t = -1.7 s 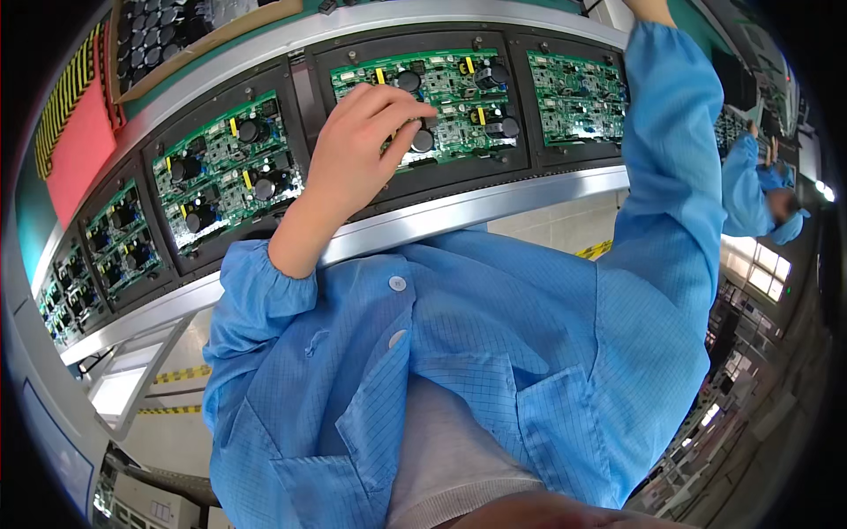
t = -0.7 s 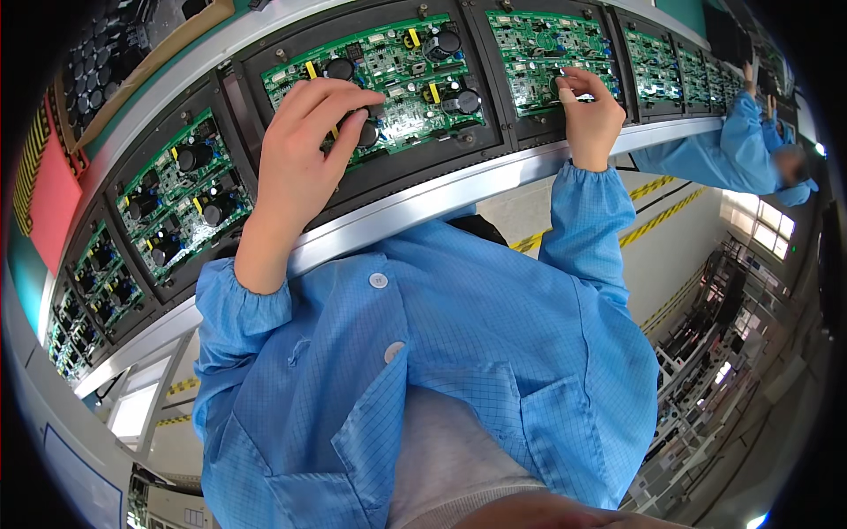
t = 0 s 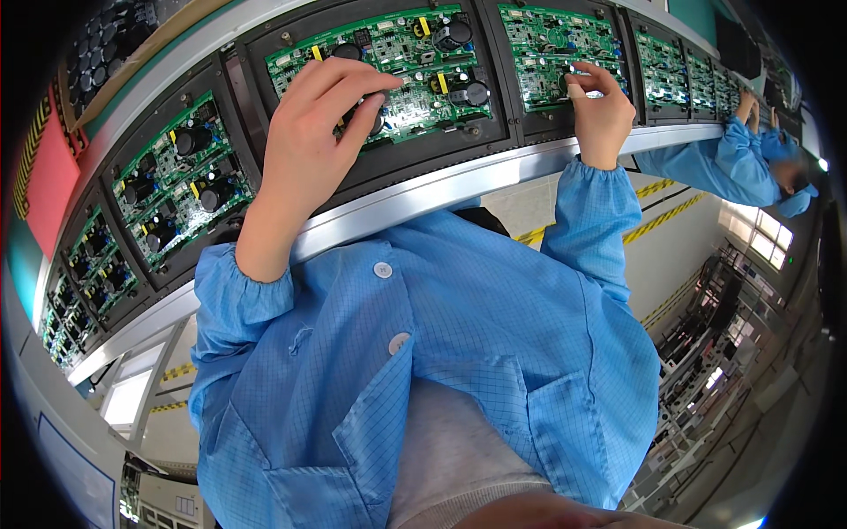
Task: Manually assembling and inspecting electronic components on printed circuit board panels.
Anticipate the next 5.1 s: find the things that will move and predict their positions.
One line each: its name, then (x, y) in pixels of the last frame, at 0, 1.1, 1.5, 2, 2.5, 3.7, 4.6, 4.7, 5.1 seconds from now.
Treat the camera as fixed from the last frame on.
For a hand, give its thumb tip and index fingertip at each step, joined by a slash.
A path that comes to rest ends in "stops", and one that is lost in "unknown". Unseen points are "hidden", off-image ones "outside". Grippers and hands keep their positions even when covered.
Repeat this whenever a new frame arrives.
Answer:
left hand: (377, 99)/(394, 82) (380, 82)/(392, 66) (391, 84)/(404, 68) (398, 79)/(410, 66) (406, 87)/(422, 71) (395, 140)/(414, 120) unknown

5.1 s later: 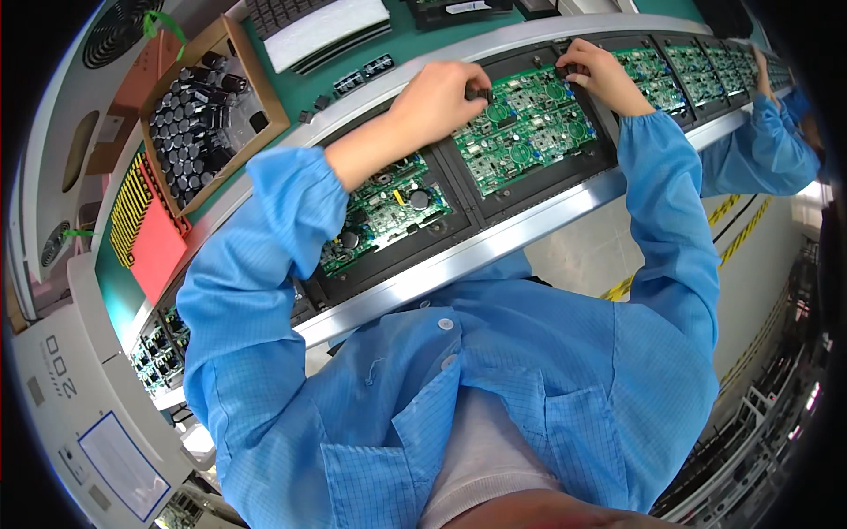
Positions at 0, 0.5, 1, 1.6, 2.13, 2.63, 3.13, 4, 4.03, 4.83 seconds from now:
yellow and black transformer: hidden hidden hidden hidden hidden hidden hidden (522, 88) (518, 90) (502, 99)
yellow and black transformer: hidden hidden hidden hidden hidden hidden hidden (316, 136) (341, 132) (429, 126)
yellow and black transformer: hidden hidden hidden hidden hidden hidden hidden (300, 144) (326, 139) (418, 124)
small black rectangular component: (479, 93) (501, 89) (527, 111) hidden hidden hidden hidden (461, 148) stops
left hand: (480, 102)/(483, 86) (494, 97)/(498, 86) (519, 121)/(526, 105) (509, 137)/(512, 131) (261, 189)/(263, 176) (135, 215)/(123, 208) (135, 217)/(126, 213) (300, 153)/(294, 125) (341, 149)/(337, 121) (427, 133)/(421, 119)
right hand: (569, 76)/(563, 63) (579, 81)/(571, 64) (583, 113)/(578, 103) (591, 112)/(588, 103) (574, 114)/(568, 105) (153, 236)/(141, 234) (138, 203)/(134, 200) (530, 92)/(513, 70) (527, 94)/(511, 72) (545, 115)/(537, 89)

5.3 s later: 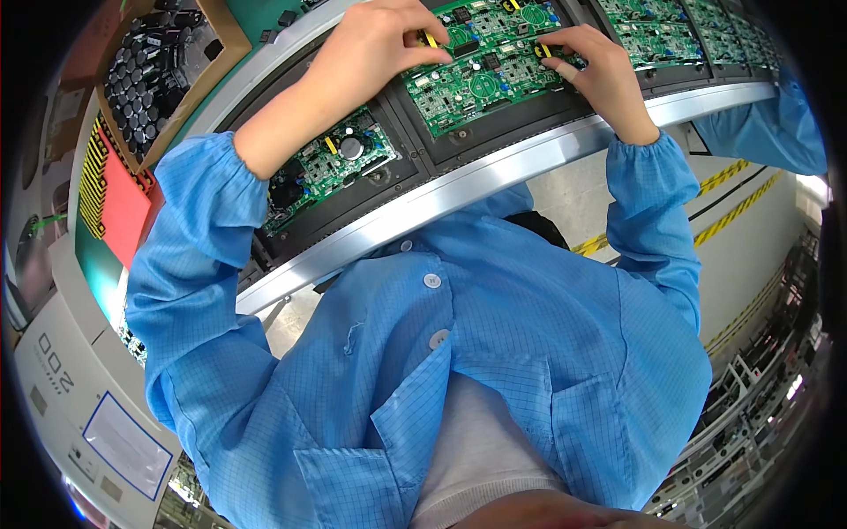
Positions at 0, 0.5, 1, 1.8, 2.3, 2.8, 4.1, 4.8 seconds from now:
yellow and black transformer: (430, 40) (451, 76) stops
large black cylindrical capacitor: hidden hidden hidden hidden hidden (171, 70) (444, 32) (445, 32)
left hand: (443, 55)/(440, 43) (448, 84)/(460, 66) (449, 86)/(462, 70) (260, 104)/(266, 87) (186, 82)/(196, 67) (166, 71)/(187, 52) (445, 45)/(464, 18) (443, 47)/(459, 27)
right hand: (549, 60)/(543, 38) (546, 55)/(541, 34) (548, 57)/(539, 35) (560, 56)/(550, 35) (343, 7)/outside (242, 28)/(240, 11) (546, 21)/(539, 0) (539, 24)/(519, 0)

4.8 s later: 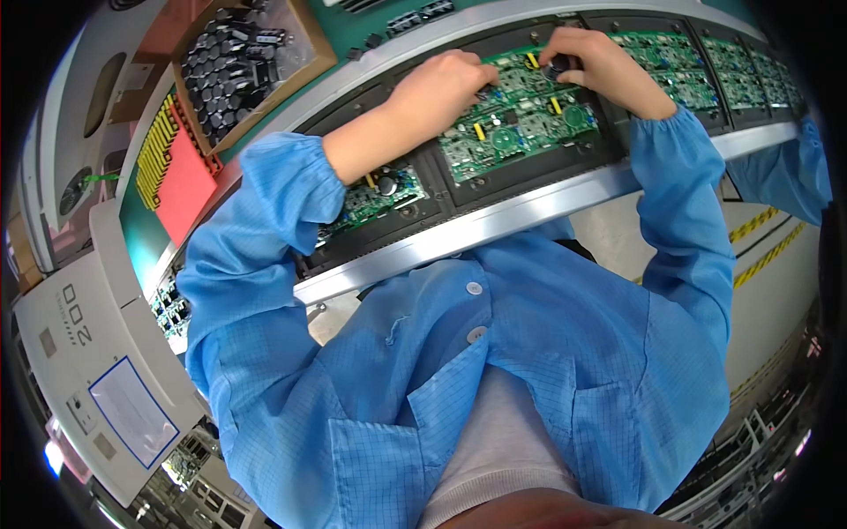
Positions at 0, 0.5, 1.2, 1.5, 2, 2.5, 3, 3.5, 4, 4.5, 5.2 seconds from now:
large black cylindrical capacitor: hidden (273, 37) (273, 15) (437, 167) (486, 136) (486, 142) (494, 141) (499, 140) (497, 142) stops
large black cylindrical capacitor: hidden hidden (285, 8) (455, 131) (605, 104) (582, 122) (576, 120) (579, 117) (582, 109) (587, 103) (579, 106)
left hand: (476, 99)/(490, 82) (269, 52)/(273, 16) (294, 25)/(293, 3) (456, 129)/(468, 117) (503, 156)/(506, 115) (492, 153)/(499, 123) (497, 153)/(505, 124) (505, 148)/(502, 125) (507, 106)/(506, 95) (494, 79)/(501, 69) (450, 63)/(451, 54)
right hand: (563, 79)/(544, 56) (608, 134)/(604, 123) (603, 123)/(600, 109) (454, 159)/(440, 106) (599, 111)/(594, 81) (590, 134)/(582, 108) (574, 129)/(575, 102) (579, 126)/(579, 101) (581, 115)/(585, 90) (583, 107)/(589, 82) (616, 98)/(613, 94)

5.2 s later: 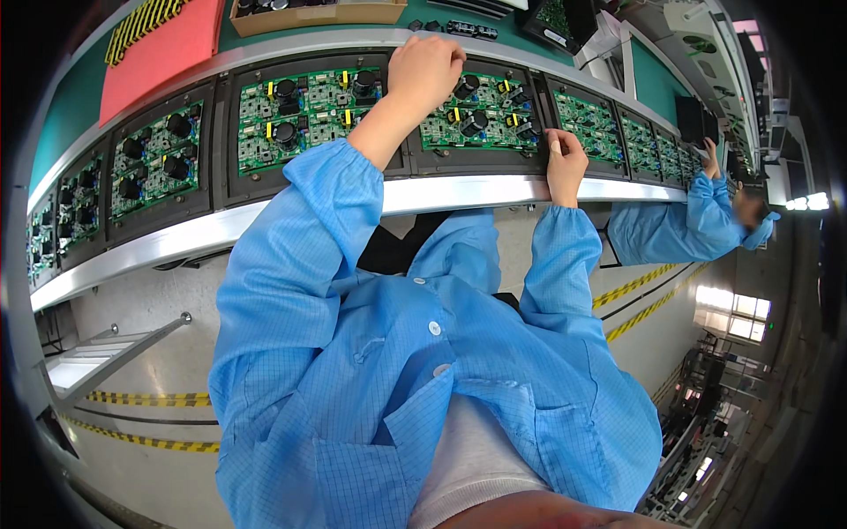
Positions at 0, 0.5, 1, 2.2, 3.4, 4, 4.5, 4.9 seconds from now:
left hand: (456, 61)/(457, 57) (447, 59)/(447, 55) (452, 60)/(449, 58) (476, 66)/(474, 58) (515, 133)/(523, 93) (528, 157)/(550, 111) (527, 159)/(545, 114) (527, 156)/(537, 114)

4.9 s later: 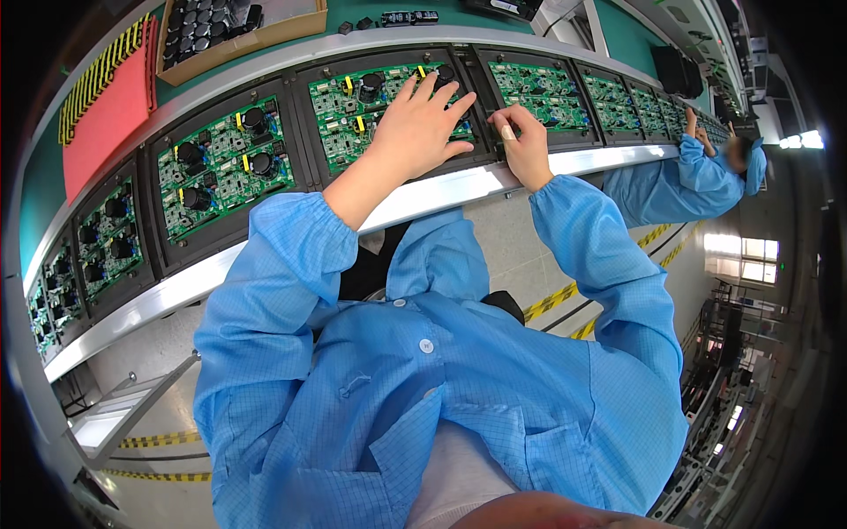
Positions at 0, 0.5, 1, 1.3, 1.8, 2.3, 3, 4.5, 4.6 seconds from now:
small green component: hidden hidden hidden hidden hidden outside outside (572, 97) (569, 99)
left hand: (468, 144)/(470, 93) (468, 140)/(465, 95) (456, 138)/(453, 107) (453, 140)/(457, 107) (459, 133)/(460, 103) (463, 124)/(470, 106) (465, 108)/(468, 102) (451, 98)/(454, 89) (451, 99)/(454, 90)
right hand: (496, 118)/(494, 120) (497, 118)/(496, 119) (498, 120)/(497, 122) (507, 118)/(504, 121) outside outside outside (578, 101)/(574, 95) (576, 104)/(574, 97)

